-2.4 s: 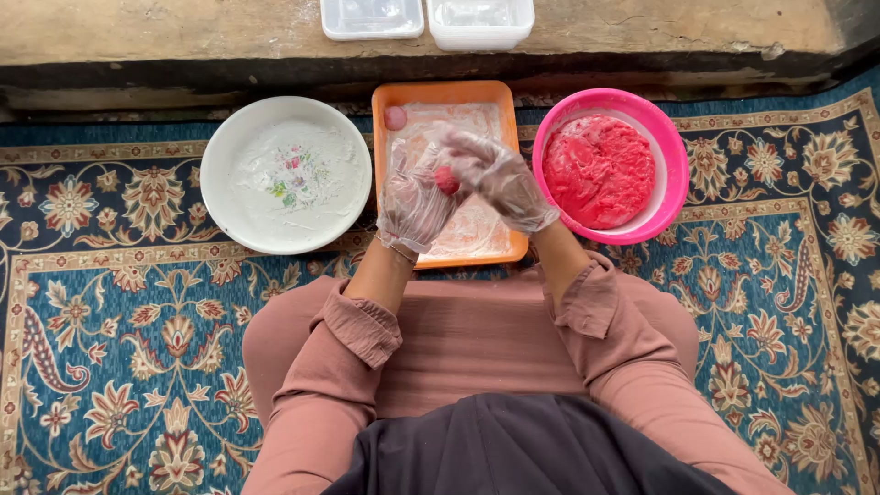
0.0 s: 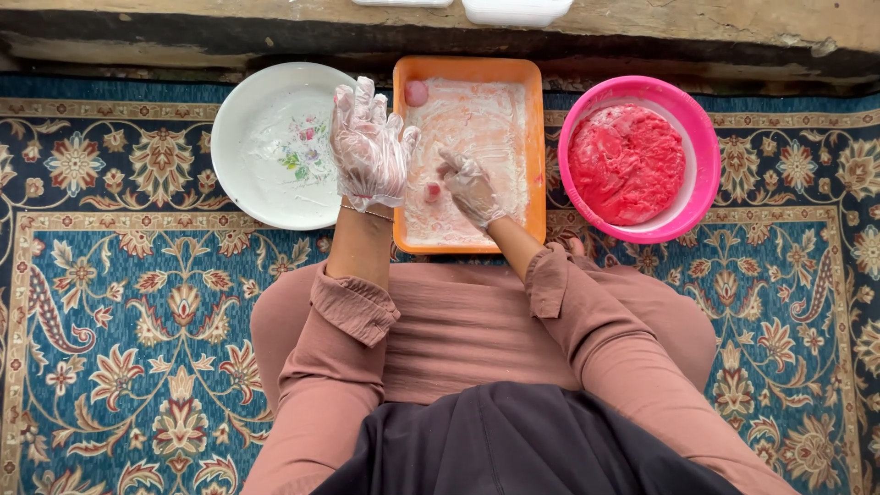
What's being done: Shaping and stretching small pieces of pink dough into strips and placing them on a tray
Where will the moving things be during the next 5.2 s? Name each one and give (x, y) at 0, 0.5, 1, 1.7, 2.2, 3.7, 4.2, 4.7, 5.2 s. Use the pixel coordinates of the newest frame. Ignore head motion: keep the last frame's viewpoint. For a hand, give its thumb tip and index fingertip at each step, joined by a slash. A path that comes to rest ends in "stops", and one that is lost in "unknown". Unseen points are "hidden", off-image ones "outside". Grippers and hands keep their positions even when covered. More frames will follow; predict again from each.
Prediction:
small pink dough ball: (433, 191) (440, 162) (414, 207) (408, 236) (410, 191) hidden hidden (427, 119) (427, 119)
left hand: (339, 95)/(360, 77) (336, 95)/(351, 77) (328, 93)/(345, 78) (325, 96)/(348, 77) (324, 95)/(352, 74) (317, 93)/(346, 79) (321, 90)/(349, 76) (336, 83)/(361, 70) (530, 122)/(534, 108)
right hand: (442, 182)/(434, 149) (457, 153)/(453, 134) (445, 143)/(435, 119) (413, 246)/(415, 244) (449, 163)/(437, 159) (408, 108)/(413, 118) (407, 134)/(415, 130) (493, 129)/(494, 120) (646, 151)/(653, 136)

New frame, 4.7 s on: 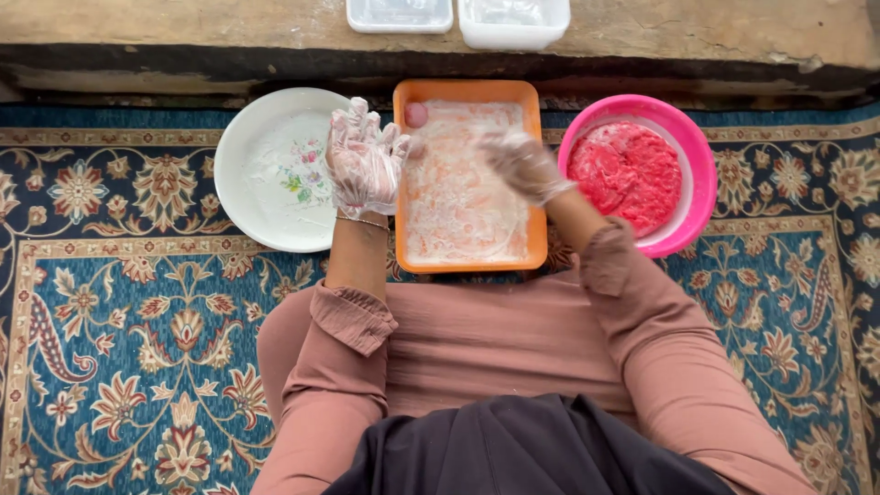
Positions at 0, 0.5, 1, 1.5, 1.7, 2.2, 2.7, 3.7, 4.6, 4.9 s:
left hand: (332, 116)/(356, 102) (522, 148)/(524, 134) (579, 229)/(599, 199) (558, 230)/(589, 202) (557, 231)/(589, 204) (555, 230)/(590, 203) (550, 236)/(592, 203) (549, 238)/(586, 204) (555, 231)/(587, 203) (557, 232)/(587, 203)
right hand: (486, 153)/(487, 144) (637, 167)/(643, 152) (612, 171)/(615, 171) (588, 215)/(603, 178) (590, 179)/(601, 170) (643, 190)/(647, 198) (620, 202)/(628, 199) (601, 159)/(615, 156) (595, 169)/(600, 158) (592, 162)/(601, 161)

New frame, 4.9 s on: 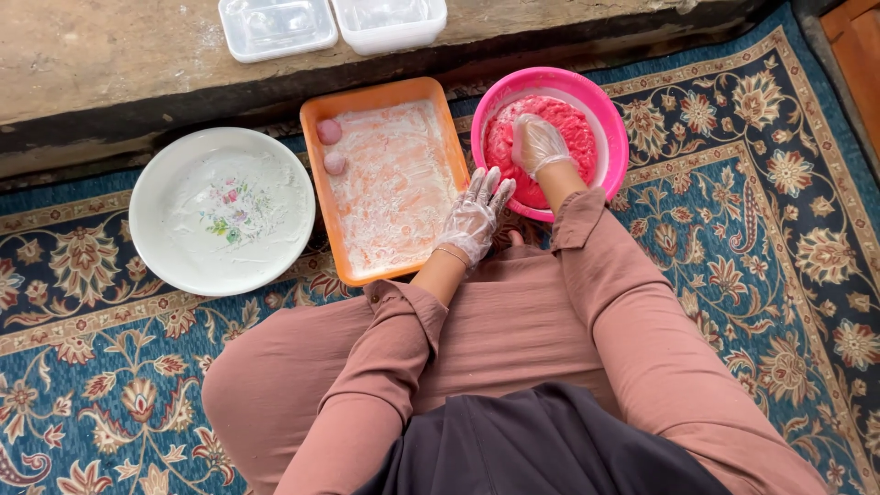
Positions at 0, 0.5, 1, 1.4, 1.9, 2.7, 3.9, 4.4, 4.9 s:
stretchy piece of pink dough: hidden hidden hidden hidden hidden hidden (481, 161) (392, 200) (387, 203)
left hand: (493, 218)/(514, 183) (492, 216)/(515, 184) (492, 217)/(512, 183) (488, 216)/(512, 183) (487, 220)/(512, 183) (486, 221)/(514, 182) (462, 166)/(463, 141) (405, 197)/(403, 178) (405, 200)/(407, 181)
right hand: (512, 143)/(521, 140) (530, 159)/(526, 155) (506, 149)/(515, 136) (521, 150)/(516, 146) (519, 164)/(525, 145) (541, 140)/(552, 129) (484, 174)/(484, 148) (395, 229)/(388, 198) (397, 219)/(391, 201)

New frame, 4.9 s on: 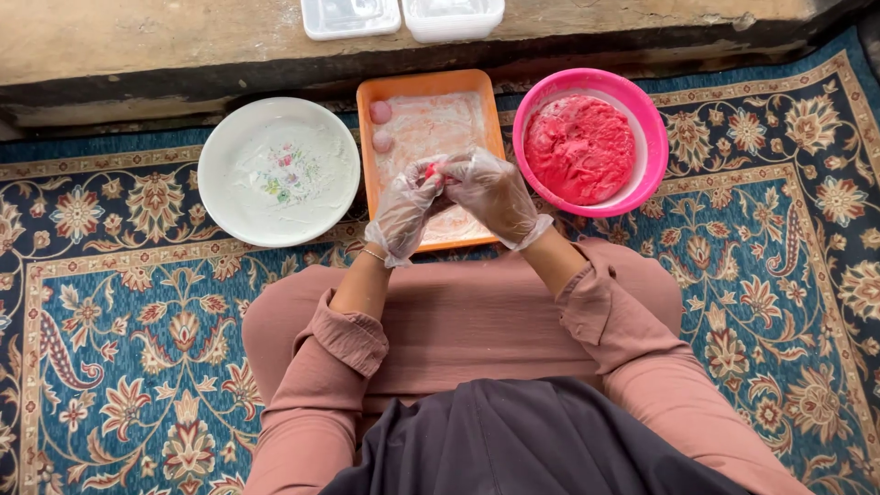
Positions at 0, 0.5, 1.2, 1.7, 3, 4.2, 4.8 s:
left hand: (448, 172)/(451, 157) (441, 176)/(442, 165) (443, 174)/(437, 151) (458, 174)/(444, 154) (430, 156)/(435, 162) (433, 156)/(435, 152) (402, 159)/(381, 160)
right hand: (439, 186)/(436, 168) (504, 153)/(505, 152) (546, 114)/(539, 91) (443, 175)/(450, 176) (447, 156)/(456, 134) (441, 155)/(445, 140) (443, 173)/(443, 166)

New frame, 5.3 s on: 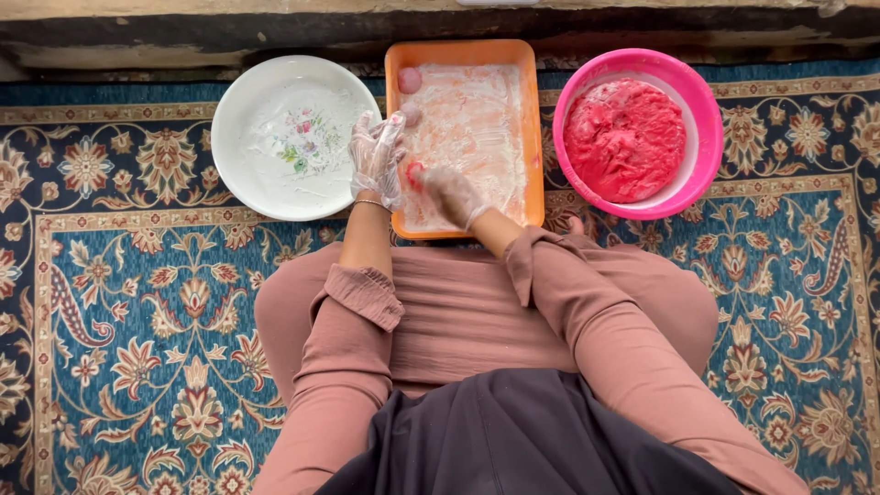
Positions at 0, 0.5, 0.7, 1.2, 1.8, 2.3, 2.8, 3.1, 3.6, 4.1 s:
stretchy piece of pink dough: (414, 175) (416, 186) (413, 185) (421, 196) (420, 166) (417, 171) (415, 176) (416, 161) (447, 130) (464, 140)
left hand: (403, 116)/(369, 114) (419, 121)/(388, 112) (415, 120)/(386, 112) (412, 120)/(377, 106) (435, 202)/(430, 177) (422, 196)/(419, 168) (394, 158)/(380, 119) (401, 156)/(387, 121) (453, 125)/(443, 119) (463, 132)/(462, 119)
right hand: (428, 185)/(417, 173) (422, 192)/(412, 180) (414, 211)/(412, 208) (418, 189)/(411, 185) (414, 181)/(418, 153) (430, 172)/(419, 165) (421, 183)/(415, 170) (416, 169)/(419, 169) (458, 127)/(455, 123) (460, 142)/(469, 115)

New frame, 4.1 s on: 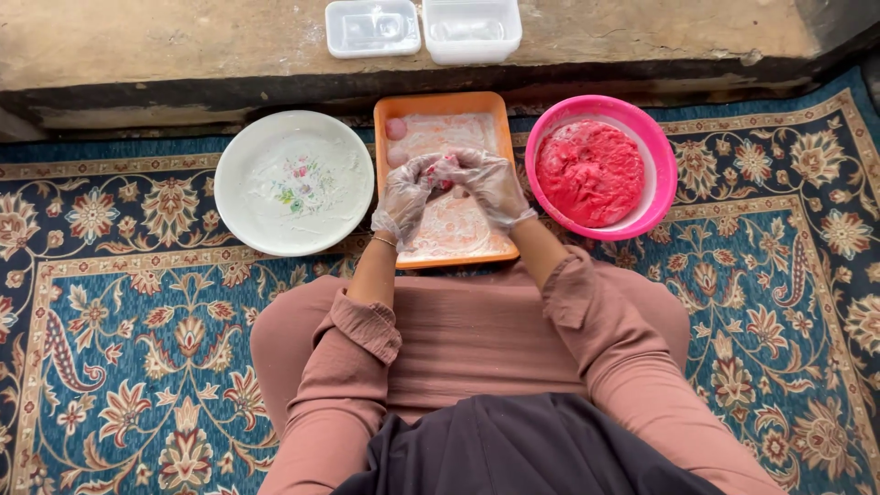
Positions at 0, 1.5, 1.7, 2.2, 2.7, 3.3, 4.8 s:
stretchy piece of pink dough: (444, 170) (458, 162) (455, 160) (440, 160) (456, 164) (455, 165) (420, 156)
left hand: (443, 164)/(441, 154) (422, 154)/(429, 154) (415, 152)/(425, 153) (459, 167)/(446, 154) (461, 158)/(450, 147) (451, 155)/(443, 155) (428, 147)/(426, 147)
right hand: (440, 171)/(447, 149) (500, 148)/(505, 144) (504, 134)/(506, 144) (500, 152)/(464, 141) (445, 168)/(460, 144) (466, 157)/(476, 153) (428, 189)/(421, 166)

